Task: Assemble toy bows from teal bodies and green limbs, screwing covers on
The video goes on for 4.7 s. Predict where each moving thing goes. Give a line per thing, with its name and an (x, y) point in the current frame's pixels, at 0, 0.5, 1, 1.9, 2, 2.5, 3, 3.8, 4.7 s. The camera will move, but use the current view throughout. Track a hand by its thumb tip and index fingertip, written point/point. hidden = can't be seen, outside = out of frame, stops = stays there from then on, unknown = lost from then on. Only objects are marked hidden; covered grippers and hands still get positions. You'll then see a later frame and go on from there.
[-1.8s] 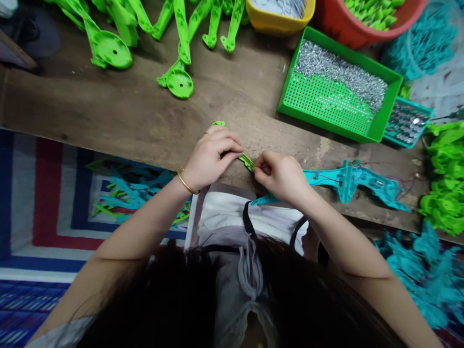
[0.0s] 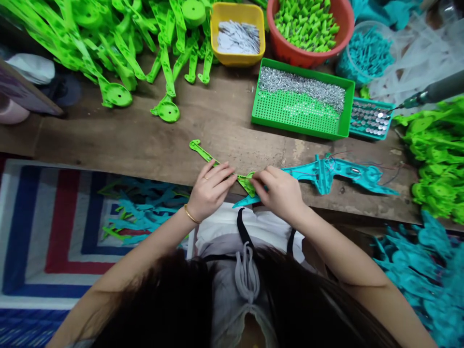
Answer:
green limb half with open channel: (217, 164) (226, 172) (223, 165) (223, 164) (223, 164) (227, 163) stops
left hand: (228, 184)/(240, 180) (228, 186)/(240, 182) (262, 190)/(262, 175) (272, 197)/(263, 177) (273, 199)/(263, 178) (269, 197)/(267, 176) (269, 186)/(263, 175) (266, 186)/(262, 186) (265, 186)/(267, 182)
right hand: (252, 180)/(252, 183) (264, 176)/(264, 178) (268, 174)/(267, 176) (281, 174)/(279, 177) (281, 174)/(279, 177) (281, 175)/(279, 179) (276, 178)/(276, 179) (278, 177)/(276, 180) (280, 178)/(277, 180)

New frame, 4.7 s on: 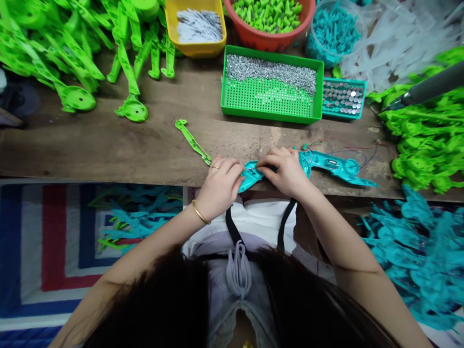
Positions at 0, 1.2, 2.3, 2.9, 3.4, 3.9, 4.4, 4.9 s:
teal bow body with wires: (305, 160) (317, 159) (305, 142) stops
green limb half with open channel: (207, 159) (207, 159) (205, 139) (214, 150) (214, 150) (197, 133) (225, 158) (195, 132)
translucent plastic blade insert: hidden hidden hidden hidden (343, 177) (231, 135) (210, 137) (246, 111)
left hand: (243, 176)/(245, 173) (242, 178)/(247, 176) (240, 160)/(248, 141) (187, 156)/(179, 140) (191, 147)/(192, 141) (226, 154)/(230, 154) (225, 155)/(226, 158) (212, 156)/(214, 141)
right hand: (259, 166)/(256, 170) (272, 160)/(270, 164) (408, 122)/(395, 117) unknown

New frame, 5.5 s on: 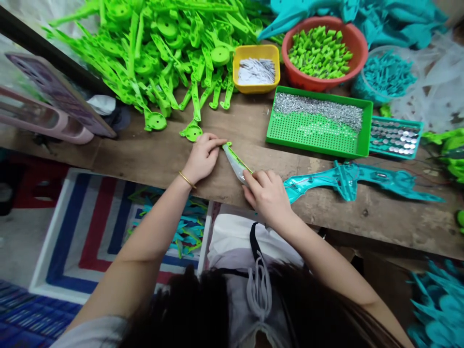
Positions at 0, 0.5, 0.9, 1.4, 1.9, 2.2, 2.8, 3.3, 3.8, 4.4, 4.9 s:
translucent plastic blade insert: (237, 167) (240, 170) (243, 170) (242, 170) (244, 172) (249, 176) stops
green limb cover: hidden hidden hidden hidden hidden hidden hidden hidden hidden (258, 159) (252, 172)
left hand: (217, 148)/(228, 143) (229, 152)/(227, 143) (229, 151)/(227, 143) (227, 152)/(228, 144) (229, 152)/(228, 146) (230, 152)/(227, 146) (226, 142)/(225, 141) (209, 59)/(206, 53) unknown
right hand: (245, 186)/(243, 173) (248, 192)/(247, 178) (253, 190)/(254, 178) (252, 192)/(253, 180) (254, 195)/(255, 181) (267, 192)/(274, 175) (268, 191)/(269, 180) (275, 188)/(284, 167) (285, 182)/(294, 161) (271, 194)/(275, 173) (270, 199)/(268, 182)

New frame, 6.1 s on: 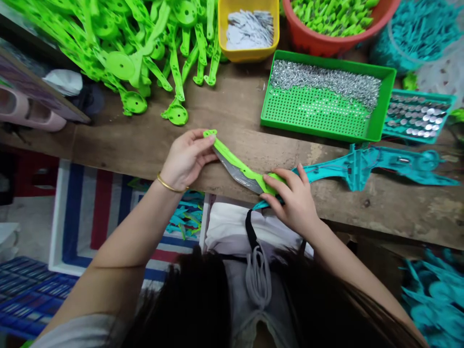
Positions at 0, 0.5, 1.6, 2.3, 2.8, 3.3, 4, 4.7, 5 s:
teal bow body with wires: (355, 166) (354, 163) (362, 171) (356, 160) (385, 172) (380, 172) (374, 163) (323, 185) (303, 194)
green limb half with open channel: (241, 171) (233, 169) (218, 186) (216, 190) (216, 194) (217, 189) (217, 180) (200, 166) (193, 161)
translucent plastic blade insert: (237, 175) (234, 179) hidden hidden hidden hidden (220, 192) (194, 166) (183, 155)
green limb cover: (242, 167) (231, 165) (215, 178) (213, 181) (213, 182) (215, 179) (217, 172) (199, 160) (192, 155)
left hand: (220, 142)/(212, 139) (225, 156)/(213, 147) (240, 189)/(234, 181) (248, 195)/(242, 182) (196, 181)/(202, 173) (232, 193)/(227, 177) (274, 207)/(266, 192) unknown
right hand: (264, 195)/(263, 181) (235, 176)/(248, 177) (239, 194)/(242, 188) (255, 195)/(255, 188) (217, 196)/(220, 190) (236, 188)/(236, 192) (264, 195)/(270, 183) (456, 189)/(451, 185) (434, 191)/(432, 187)

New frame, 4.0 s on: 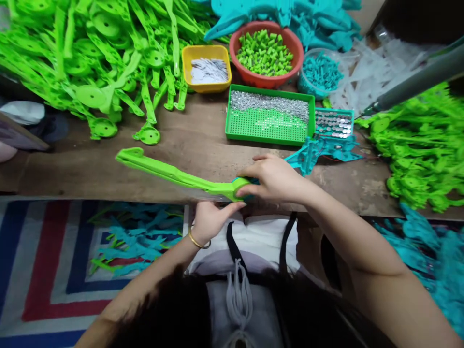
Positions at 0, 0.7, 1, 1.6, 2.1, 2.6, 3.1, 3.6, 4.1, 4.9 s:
teal bow body with wires: (308, 156) (275, 178) (261, 187) (256, 188) (259, 179) stops
green limb half with open channel: (188, 185) (174, 177) (168, 173) (172, 179) (196, 174) stops
translucent plastic blade insert: (192, 195) (168, 177) (157, 168) (165, 183) (190, 181) stops
green limb cover: (188, 179) (175, 173) (169, 170) (173, 175) (197, 171) stops
green limb half with open channel: hidden hidden hidden hidden hidden hidden hidden outside (383, 225) (338, 190)
right hand: (234, 194)/(240, 184) (372, 170)/(371, 169) (363, 175)/(362, 173) (399, 171)/(398, 171) outside (338, 268)/(310, 253) (342, 260)/(316, 245) (378, 258)/(358, 249) (372, 221)/(349, 219) (330, 213)/(331, 206)

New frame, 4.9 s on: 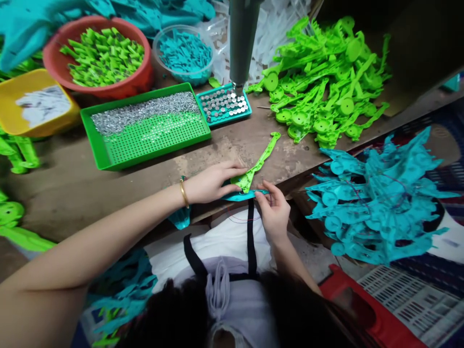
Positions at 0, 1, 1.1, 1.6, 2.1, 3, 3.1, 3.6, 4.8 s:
green limb half with open channel: (257, 166) (255, 161) (255, 161) (255, 161) (261, 150) (259, 147) (261, 142) (253, 159) (252, 159)
left hand: (241, 188)/(251, 173) (255, 183)/(252, 179) (250, 177)/(248, 175) (255, 172)/(255, 176) (255, 152)/(258, 151) (255, 154)/(258, 155) (253, 156)/(259, 151) (249, 160)/(251, 158) (242, 174)/(247, 170)
right hand: (258, 193)/(261, 183) (243, 201)/(252, 176) (250, 193)/(253, 170) (257, 171)/(255, 168) (266, 141)/(265, 143) (265, 153)/(257, 144) (263, 152)/(256, 144) (256, 160)/(250, 157) (251, 166)/(251, 170)

